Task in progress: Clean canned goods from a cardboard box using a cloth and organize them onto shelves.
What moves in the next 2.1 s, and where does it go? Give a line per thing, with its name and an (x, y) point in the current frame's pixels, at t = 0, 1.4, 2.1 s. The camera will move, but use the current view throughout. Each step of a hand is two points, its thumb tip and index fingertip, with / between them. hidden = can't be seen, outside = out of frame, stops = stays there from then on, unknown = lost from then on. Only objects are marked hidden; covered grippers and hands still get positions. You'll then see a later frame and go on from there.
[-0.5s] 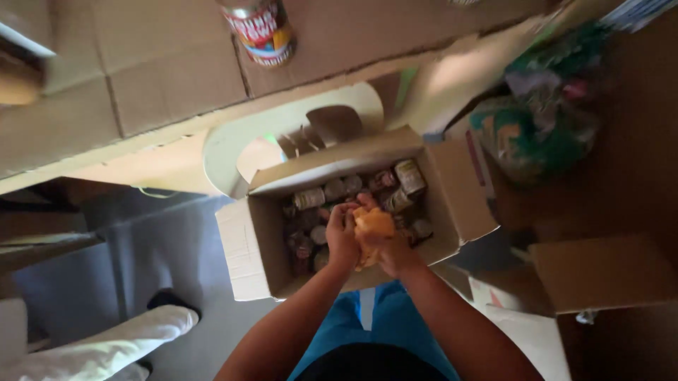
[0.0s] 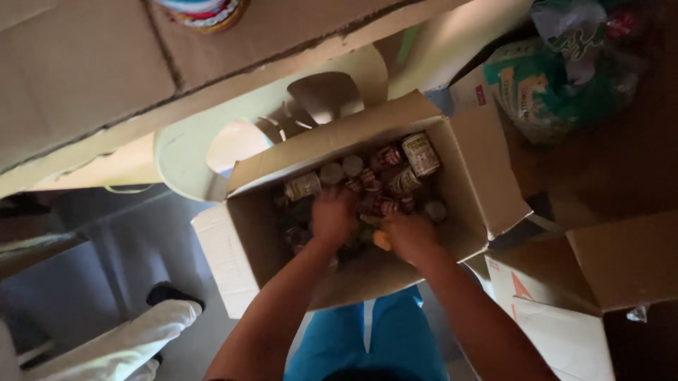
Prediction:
orange cloth: (381, 239) (417, 244) (449, 307)
small can with silver lid: hidden (391, 224) (366, 288)
left hand: (350, 205)/(349, 191) (408, 243)/(397, 194) (397, 312)/(368, 262)
right hand: (392, 241)/(384, 233) (411, 246)/(410, 215) (420, 316)/(439, 291)

